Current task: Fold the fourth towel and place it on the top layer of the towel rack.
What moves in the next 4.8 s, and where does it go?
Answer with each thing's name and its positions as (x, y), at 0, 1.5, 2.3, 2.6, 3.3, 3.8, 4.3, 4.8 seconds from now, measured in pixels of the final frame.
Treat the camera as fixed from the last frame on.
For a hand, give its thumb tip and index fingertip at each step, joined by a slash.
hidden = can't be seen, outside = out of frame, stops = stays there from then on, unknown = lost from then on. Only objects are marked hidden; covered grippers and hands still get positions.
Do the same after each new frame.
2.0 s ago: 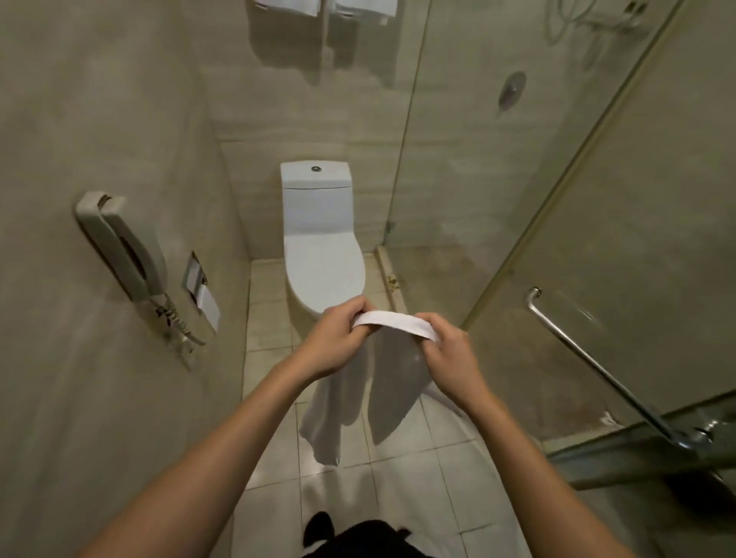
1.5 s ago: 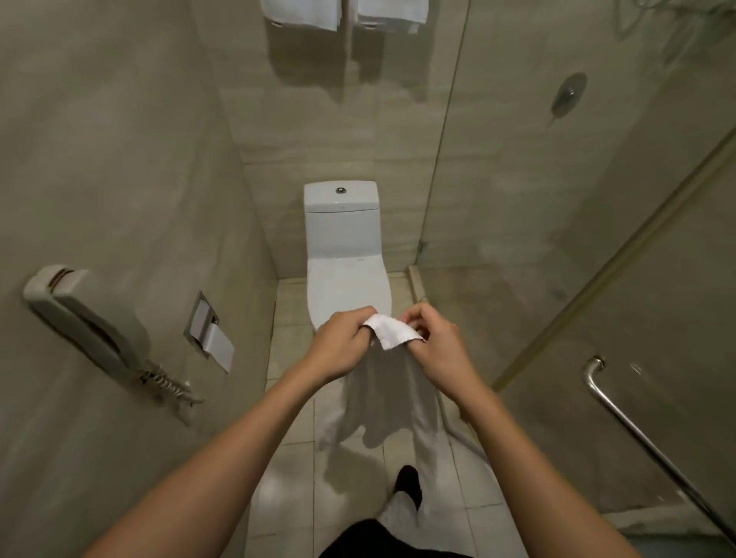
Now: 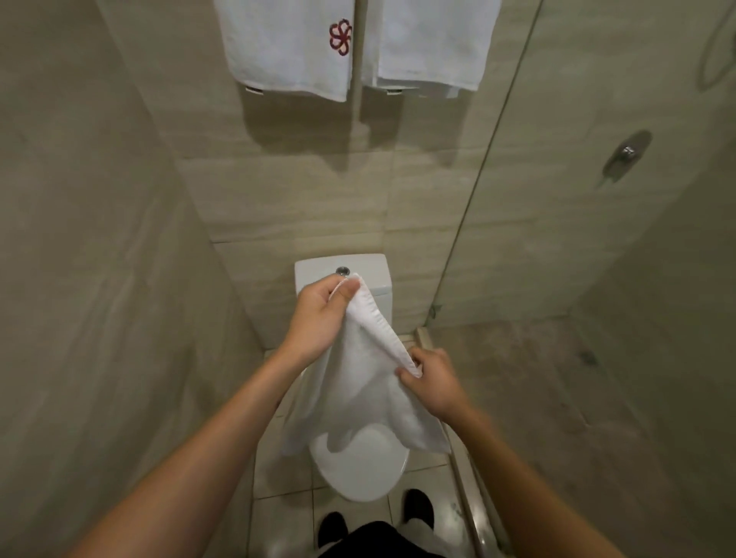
white hand towel with blue flower logo: (359, 377) (423, 327) (401, 330) (406, 333) (391, 328) (377, 317) (402, 320) (421, 336)
left hand: (354, 279)/(348, 306) (384, 283)/(385, 272) (384, 285)/(403, 272) (381, 290)/(398, 276) (364, 265)/(380, 260) (323, 250)/(334, 243) (321, 272)/(337, 257) (409, 271)/(410, 274)
right hand: (397, 368)/(405, 372) (405, 284)/(407, 277) (401, 285)/(429, 292) (402, 286)/(429, 295) (414, 291)/(425, 292) (428, 274)/(446, 277) (426, 267)/(434, 263) (413, 268)/(426, 262)

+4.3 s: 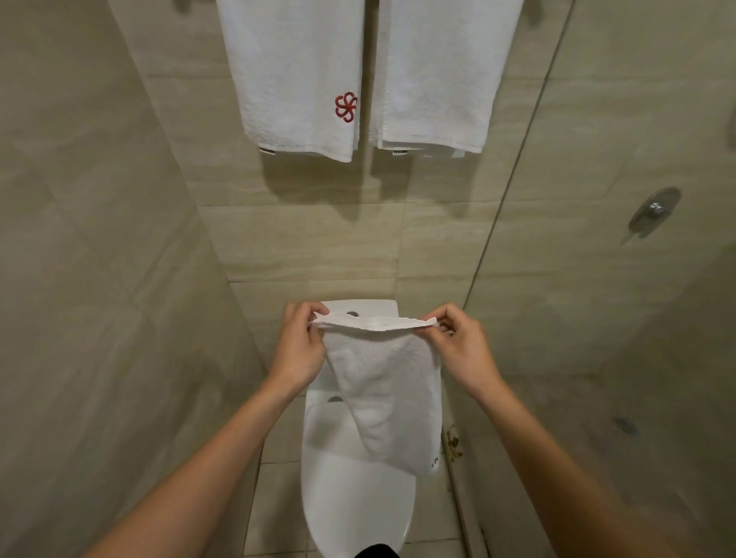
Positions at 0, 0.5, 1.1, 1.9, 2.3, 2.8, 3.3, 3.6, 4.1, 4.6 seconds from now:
white hand towel with blue flower logo: (388, 385) (406, 406) (376, 369) (401, 377) (384, 388) (384, 372) (388, 412) (404, 406) (390, 416) (386, 374)
left hand: (310, 327)/(326, 313) (399, 333)/(400, 336) (350, 282)/(358, 284) (377, 299)/(375, 311) (367, 352)/(374, 307) (342, 304)/(352, 303) (393, 357)/(393, 344) (379, 342)/(375, 344) (362, 355)/(354, 337) (374, 343)/(369, 340)
right hand: (416, 330)/(423, 327) (401, 331)/(415, 326) (403, 355)/(405, 363) (414, 362)/(419, 377) (400, 351)/(397, 357) (430, 362)/(429, 364) (406, 353)/(394, 349) (418, 371)/(421, 370) (419, 359)/(421, 342) (407, 378)/(395, 349)

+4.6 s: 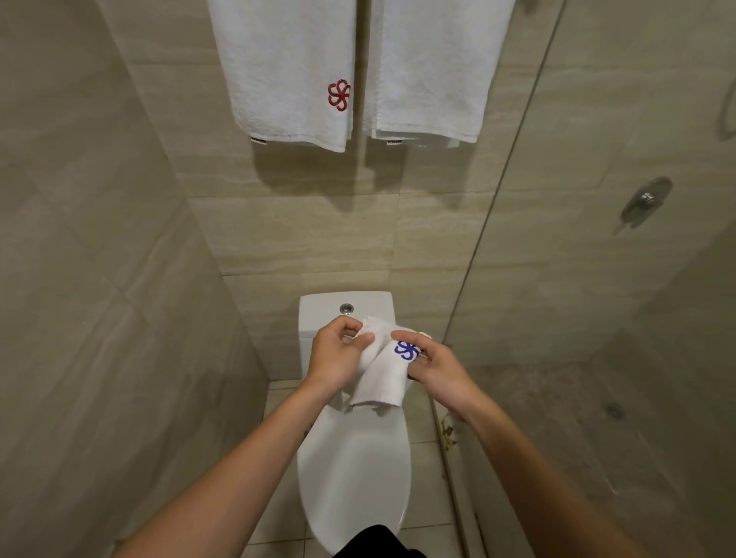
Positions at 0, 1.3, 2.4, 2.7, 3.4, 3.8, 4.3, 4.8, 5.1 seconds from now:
white hand towel with blue flower logo: (382, 366) (376, 383) (366, 352) (353, 358) (362, 379) (378, 381) (397, 384) (383, 393) (391, 393)
left hand: (369, 334)/(364, 332) (376, 330)/(374, 335) (319, 305)/(311, 295) (285, 303)/(280, 289) (267, 344)/(267, 325) (322, 350)/(306, 348) (357, 444)/(335, 439) (371, 407)/(358, 401) (364, 383)/(360, 388)
right hand: (403, 369)/(390, 341) (386, 327)/(381, 348) (414, 382)/(423, 383) (425, 382)/(435, 375) (439, 365)/(450, 363) (440, 352)/(445, 337) (435, 351)/(429, 347) (421, 352)/(411, 345) (423, 350)/(418, 342)

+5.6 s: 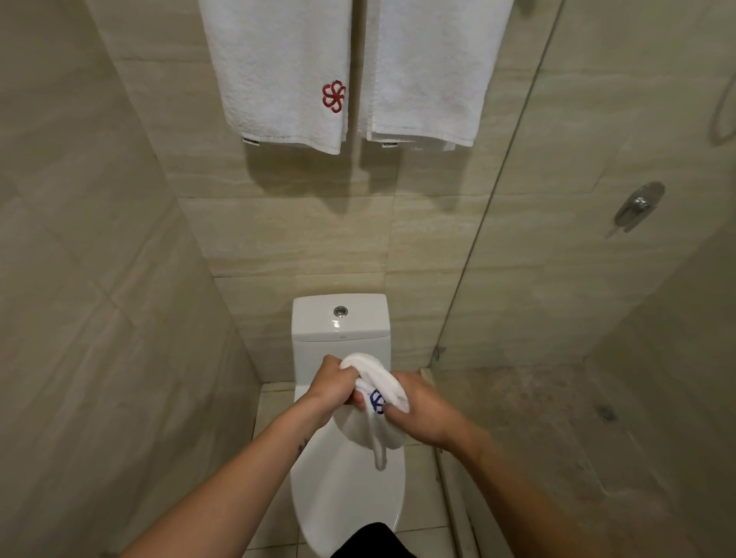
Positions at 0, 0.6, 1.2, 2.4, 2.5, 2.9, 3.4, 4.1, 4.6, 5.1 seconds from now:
white hand towel with blue flower logo: (375, 400) (352, 402) (349, 407) (364, 387) (367, 391) (374, 392) (378, 382) (387, 323) (421, 188) outside
left hand: (348, 380)/(350, 374) (337, 363)/(334, 353) (333, 367)/(334, 354) (346, 374)/(351, 384) (350, 385)/(354, 388) (352, 380)/(342, 369) (348, 374)/(342, 363) (348, 336)/(348, 321) (370, 196)/(387, 168) outside
right hand: (389, 408)/(384, 400) (377, 405)/(370, 400) (374, 408)/(365, 419) (394, 411)/(377, 398) (395, 412)/(380, 397) (402, 393)/(393, 401) (395, 402)/(381, 402) (418, 335)/(411, 328) (466, 202)/(458, 196) outside

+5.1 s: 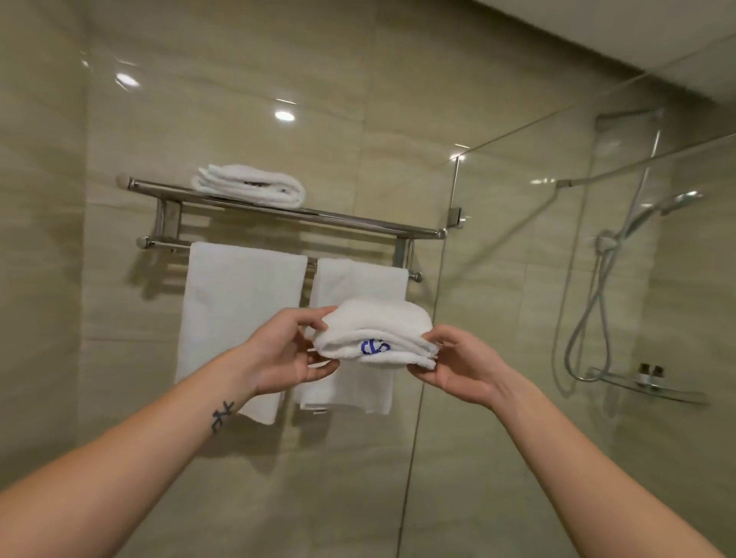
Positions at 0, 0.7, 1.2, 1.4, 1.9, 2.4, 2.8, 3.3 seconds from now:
white hand towel with blue flower logo: (375, 334) (396, 208) (402, 154) (392, 166) (373, 196) (378, 206) (378, 210) (360, 206)
left hand: (328, 335)/(349, 313) (343, 186)/(364, 184) (367, 140)/(371, 132) (361, 157)/(361, 149) (345, 183)/(348, 188) (342, 200)/(343, 198) (367, 202)/(365, 197) (347, 218)/(346, 195)
right hand: (418, 345)/(410, 341) (443, 212)/(431, 211) (439, 165)/(430, 163) (423, 178)/(416, 175) (400, 199)/(396, 197) (417, 209)/(413, 211) (396, 201)/(384, 199) (383, 216)/(377, 200)

